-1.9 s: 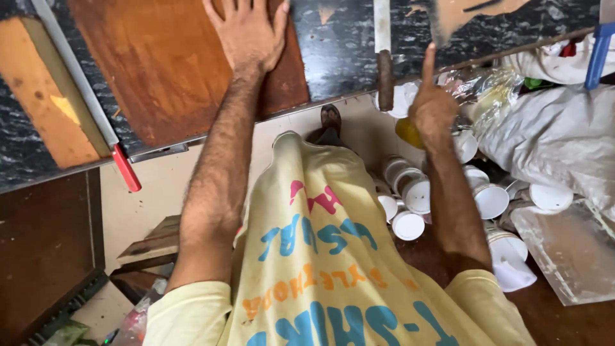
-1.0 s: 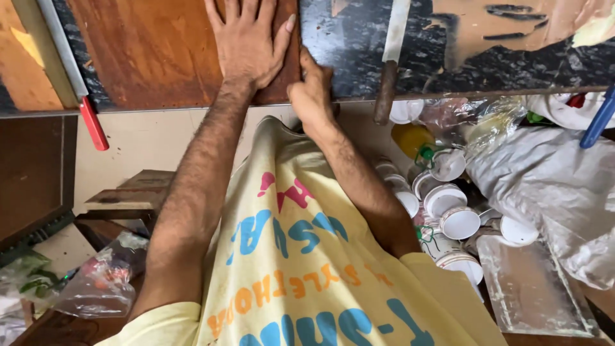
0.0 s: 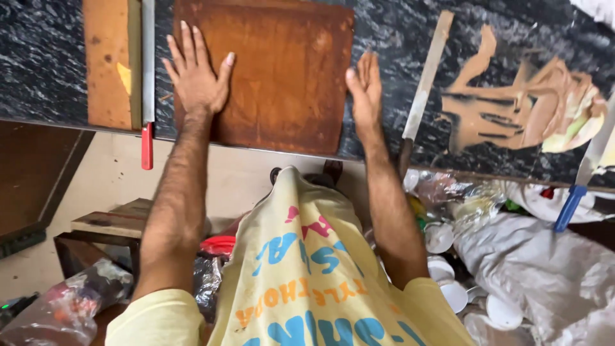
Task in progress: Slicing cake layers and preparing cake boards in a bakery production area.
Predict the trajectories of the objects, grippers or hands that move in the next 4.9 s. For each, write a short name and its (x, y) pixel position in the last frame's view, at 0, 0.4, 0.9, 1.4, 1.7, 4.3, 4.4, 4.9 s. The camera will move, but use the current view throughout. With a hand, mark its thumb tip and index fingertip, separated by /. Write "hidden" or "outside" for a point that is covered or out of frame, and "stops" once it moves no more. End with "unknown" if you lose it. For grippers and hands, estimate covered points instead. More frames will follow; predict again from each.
right hand: (346, 74)/(367, 54) (328, 41)/(358, 22) (267, 73)/(284, 32) (262, 55)/(275, 17) (269, 55)/(267, 14) unknown

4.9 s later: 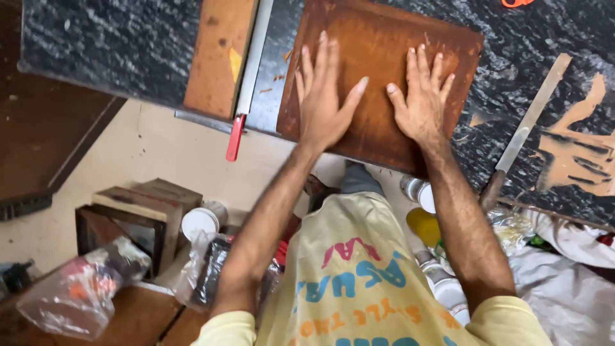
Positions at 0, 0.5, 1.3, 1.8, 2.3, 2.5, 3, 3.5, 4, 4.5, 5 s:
left hand: (361, 87)/(327, 45) (370, 78)/(349, 38) (367, 83)/(345, 45) (383, 14)/outside (375, 7)/(352, 2) outside/(331, 0) outside/(395, 24) (359, 46)/(347, 0) (285, 21)/outside (304, 30)/(315, 14) (300, 64)/(307, 48)
right hand: (387, 89)/(412, 52) (375, 81)/(402, 54) (374, 75)/(399, 49) (352, 58)/(383, 30) (353, 57)/(383, 25) (339, 52)/(377, 19) (363, 44)/(409, 20) (384, 57)/(424, 29) (373, 55)/(405, 26) (292, 47)/(324, 12) (294, 71)/(313, 31)

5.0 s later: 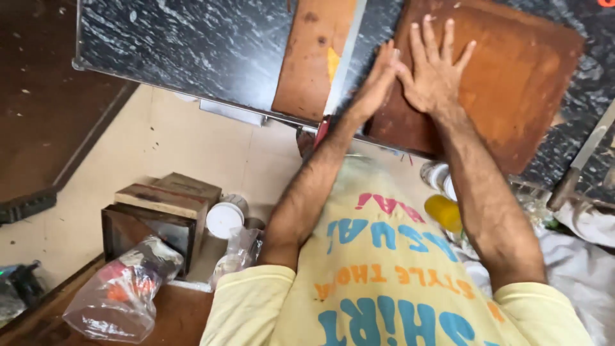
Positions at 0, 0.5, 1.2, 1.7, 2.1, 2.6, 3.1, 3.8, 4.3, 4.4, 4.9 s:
long narrow sponge cake slice: (312, 53) (312, 53) (312, 53) (330, 43) (335, 45) (248, 59) (288, 15) (346, 255) (293, 259) (283, 267) (201, 286)
left hand: (395, 61)/(392, 43) (412, 88)/(389, 53) (448, 81)/(435, 37) (339, 46)/(303, 3) (338, 45)/(327, 17) (224, 79)/(233, 51) (337, 52)/(367, 52) (349, 234)/(351, 236) (284, 246)/(290, 242) (278, 251)/(284, 250) (208, 299)/(222, 286)
right hand: (397, 69)/(419, 27) (438, 96)/(464, 57) (456, 57)/(492, 23) (447, 55)/(478, 21) (445, 50)/(480, 17) (420, 65)/(454, 29) (555, 156)/(573, 146) (289, 277)/(305, 295) (232, 268)/(233, 264) (228, 276)/(227, 272) (188, 249)/(194, 244)

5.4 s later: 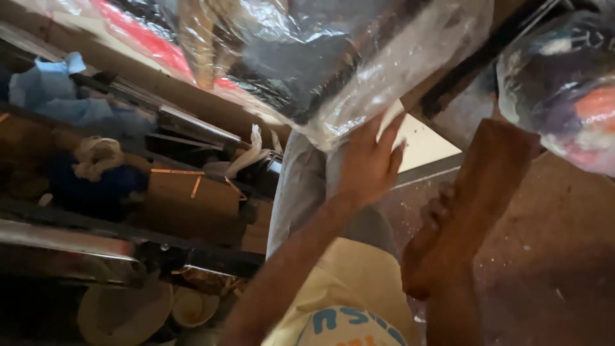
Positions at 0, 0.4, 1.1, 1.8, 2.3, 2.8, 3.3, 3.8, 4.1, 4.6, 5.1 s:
long narrow sponge cake slice: (471, 207) (461, 212) (468, 207) (541, 224) (406, 119) (255, 2) (192, 26) (211, 76) (231, 95) (234, 78) (209, 85)
greasy brown newspaper sheet: (200, 43) (200, 43) (270, 46) (342, 49) (236, 69) (192, 82) (193, 79) (266, 148) (260, 170) (269, 155) (258, 152)
large clear plastic bag with dark contents: (322, 53) (306, 35) (310, 29) (341, 58) stops
left hand: (403, 142)/(402, 112) (300, 38)/(265, 23) (348, 61)/(322, 26) (241, 88)/(219, 53) (172, 117)/(113, 76) (198, 149)/(171, 130) (223, 121)/(135, 96) (106, 129)/(53, 107) (109, 177)/(105, 132) (68, 152)/(54, 147) (114, 159)/(91, 159)
right hand: (482, 206)/(457, 191) (471, 213)/(448, 199) (477, 202)/(453, 189) (545, 179)/(525, 162) unknown

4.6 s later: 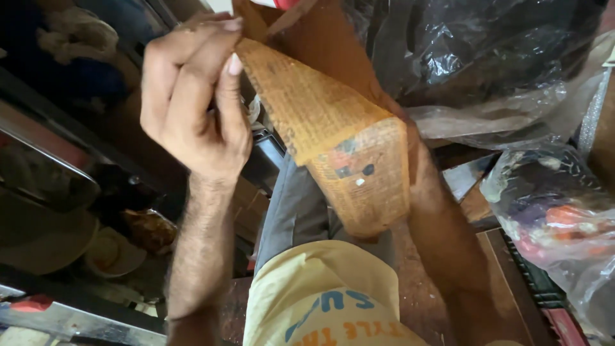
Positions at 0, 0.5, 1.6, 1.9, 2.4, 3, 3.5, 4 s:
long narrow sponge cake slice: (327, 53) (323, 50) (311, 118) (275, 158) (253, 194) (290, 135) (318, 100) (508, 253)
greasy brown newspaper sheet: (336, 144) (338, 138) (270, 132) (231, 155) (320, 154) (254, 139) (322, 144) (513, 250)
left hand: (243, 50)/(236, 36) (279, 85)/(249, 69) (325, 196)/(236, 146) (260, 202)/(249, 150) (225, 223)/(240, 163) (291, 178)/(255, 125) (352, 270)/(293, 175) (436, 141)/(439, 131)
right hand: (377, 129)/(364, 97) (381, 120)/(359, 86) (330, 160)/(317, 98) (273, 197)/(287, 131) (361, 177)/(353, 124) (299, 176)/(312, 124) (309, 217)/(365, 134) (523, 277)/(533, 256)

